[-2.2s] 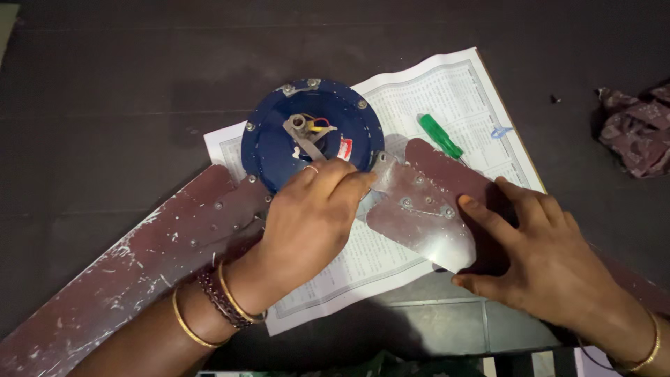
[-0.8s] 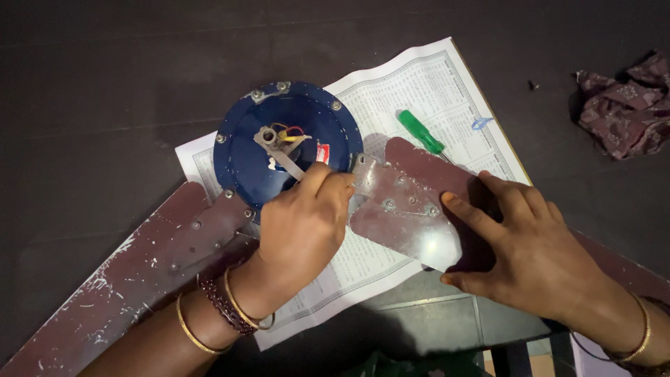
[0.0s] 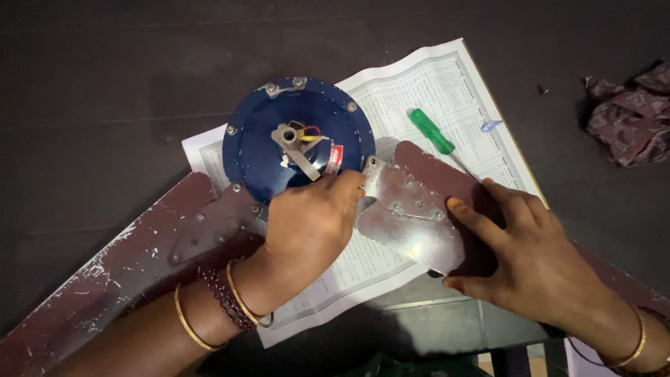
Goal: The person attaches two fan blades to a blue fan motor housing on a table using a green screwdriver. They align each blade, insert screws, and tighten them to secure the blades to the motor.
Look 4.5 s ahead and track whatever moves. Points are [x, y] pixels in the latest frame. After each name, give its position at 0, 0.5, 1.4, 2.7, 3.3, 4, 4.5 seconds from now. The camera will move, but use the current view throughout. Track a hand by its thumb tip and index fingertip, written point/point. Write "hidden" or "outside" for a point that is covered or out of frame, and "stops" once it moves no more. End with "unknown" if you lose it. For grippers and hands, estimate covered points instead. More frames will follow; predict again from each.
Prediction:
maroon fan blade: [452, 222] [454, 222] [453, 221] [455, 222] [486, 218] [477, 224] [479, 225]
left hand: [357, 193]/[358, 186] [364, 198]/[361, 172] [356, 189]/[364, 179] [352, 186]/[355, 184] [358, 190]/[353, 182] [362, 189]/[359, 180] [364, 198]/[361, 190]
right hand: [452, 289]/[453, 205] [450, 289]/[451, 203] [451, 285]/[452, 202] [454, 287]/[453, 202] [476, 285]/[496, 199] [470, 290]/[484, 207] [472, 292]/[486, 208]

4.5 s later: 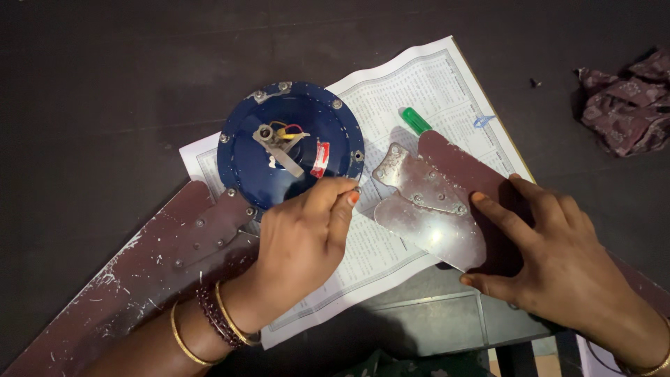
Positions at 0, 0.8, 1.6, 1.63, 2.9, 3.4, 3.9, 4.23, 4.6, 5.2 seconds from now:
maroon fan blade: [474, 219] [473, 221] [449, 221] [449, 221] [450, 222] [446, 224] [444, 219] [443, 220] [446, 223] [452, 249]
green-handled screwdriver: [417, 123] [417, 123] [417, 123] [417, 123] [417, 123] [417, 123] [417, 123] [417, 123] [417, 123] [422, 139]
left hand: [353, 197]/[350, 188] [346, 187]/[341, 175] [345, 187]/[344, 185] [344, 187]/[344, 186] [345, 181]/[343, 172] [352, 186]/[349, 181] [358, 186]/[349, 184] [352, 182]/[349, 178] [354, 179]/[349, 174] [355, 185]/[352, 183]
right hand: [470, 286]/[481, 201] [471, 290]/[479, 203] [452, 287]/[449, 200] [452, 287]/[449, 200] [451, 286]/[450, 201] [447, 285]/[447, 202] [445, 282]/[448, 198] [440, 279]/[443, 195] [437, 279]/[440, 193] [422, 143]/[410, 102]

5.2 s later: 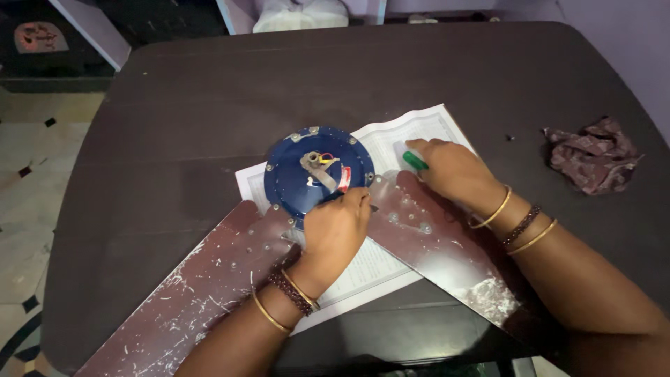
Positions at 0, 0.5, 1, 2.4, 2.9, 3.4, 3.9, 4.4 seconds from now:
green-handled screwdriver: [420, 164] [436, 139] [409, 168] [392, 156] [387, 160] [389, 160] [392, 158] [384, 168]
right hand: [420, 171]/[410, 140] [433, 140]/[441, 127] [398, 176]/[413, 158] [368, 164]/[394, 123] [382, 168]/[377, 119] [383, 171]/[381, 134] [377, 176]/[386, 134] [378, 182]/[372, 140]

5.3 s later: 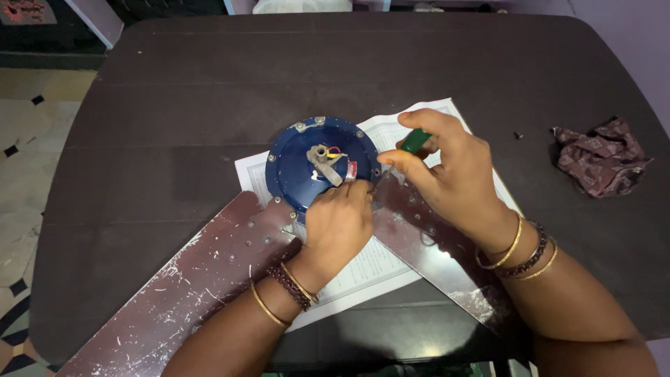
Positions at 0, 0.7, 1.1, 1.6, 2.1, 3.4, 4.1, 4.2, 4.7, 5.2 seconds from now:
green-handled screwdriver: [406, 149] [401, 154] [409, 153] [393, 173] [399, 166] [395, 168] [403, 164] [404, 167] [401, 177] [386, 177]
left hand: [365, 197]/[366, 193] [364, 195]/[366, 192] [370, 199]/[365, 195] [369, 199]/[368, 192] [374, 202]/[367, 191] [371, 197]/[365, 204] [363, 198]/[373, 182] [358, 196]/[365, 182] [380, 193]/[373, 191] [373, 191]/[370, 191]
right hand: [383, 160]/[408, 117] [401, 160]/[410, 121] [395, 165]/[425, 130] [384, 187]/[385, 146] [394, 179]/[412, 140] [408, 169]/[397, 139] [403, 169]/[414, 135] [401, 171]/[415, 144] [390, 192]/[407, 155] [399, 185]/[383, 159]

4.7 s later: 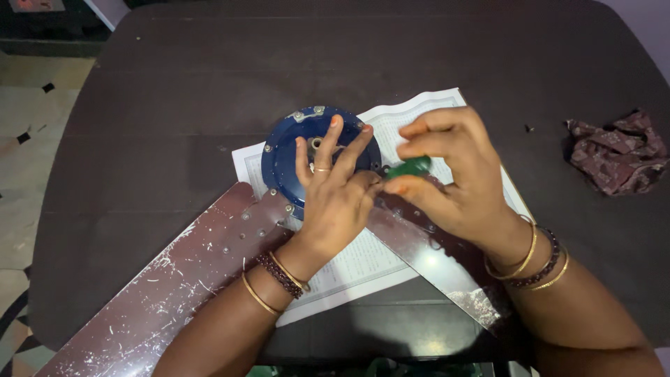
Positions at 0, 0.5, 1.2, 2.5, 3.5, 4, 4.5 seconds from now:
green-handled screwdriver: [399, 172] [384, 172] [397, 166] [402, 164] [389, 169] [394, 166] [395, 157]
left hand: [380, 187]/[374, 185] [373, 185]/[370, 185] [377, 189]/[373, 188] [375, 185]/[377, 182] [379, 187]/[379, 180] [374, 188]/[379, 179] [359, 185]/[382, 172]
right hand: [387, 188]/[406, 149] [397, 180]/[381, 152] [383, 177]/[398, 142] [382, 181]/[405, 139] [392, 179]/[395, 149] [396, 177]/[392, 146] [395, 166]/[404, 133]

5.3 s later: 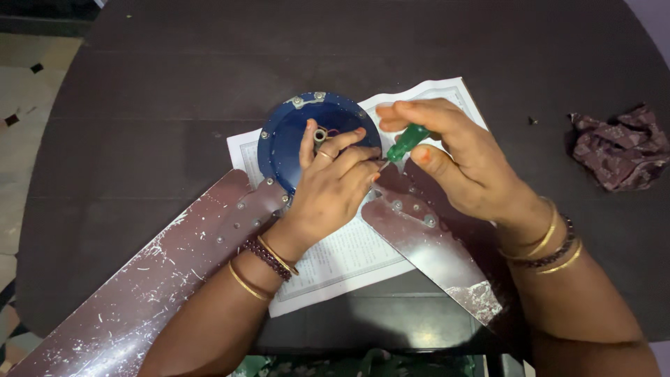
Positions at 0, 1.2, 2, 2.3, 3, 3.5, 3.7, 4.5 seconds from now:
green-handled screwdriver: [400, 148] [404, 150] [390, 161] [392, 159] [390, 162] hidden hidden hidden
right hand: [416, 155]/[403, 112] [403, 151]/[411, 121] [414, 167]/[385, 123] [449, 156]/[390, 139] [369, 117]/[406, 180] [379, 99]/[381, 169] [409, 87]/[396, 164] [433, 73]/[404, 158]

